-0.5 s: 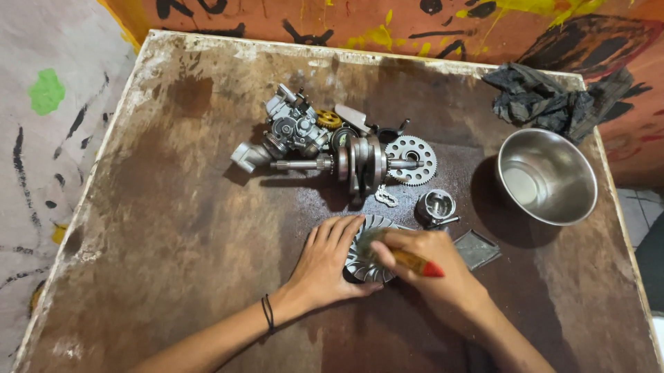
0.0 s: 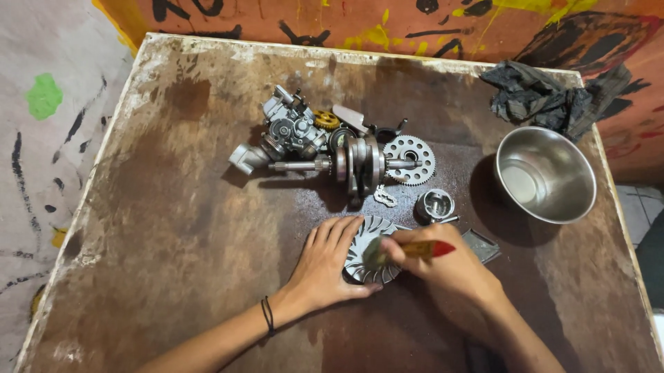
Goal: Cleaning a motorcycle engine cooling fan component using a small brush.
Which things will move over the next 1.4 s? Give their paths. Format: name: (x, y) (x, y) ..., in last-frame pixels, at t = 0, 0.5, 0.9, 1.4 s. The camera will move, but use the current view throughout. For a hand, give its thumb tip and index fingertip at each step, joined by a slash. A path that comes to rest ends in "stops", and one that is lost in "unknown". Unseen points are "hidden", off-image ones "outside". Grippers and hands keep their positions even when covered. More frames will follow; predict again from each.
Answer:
small brush with red-tipped yellow handle: (413, 250) (407, 258) (405, 267) (413, 248)
right hand: (383, 244)/(382, 254) (374, 250)/(379, 251) (373, 260)/(382, 263) (379, 240)/(375, 227)

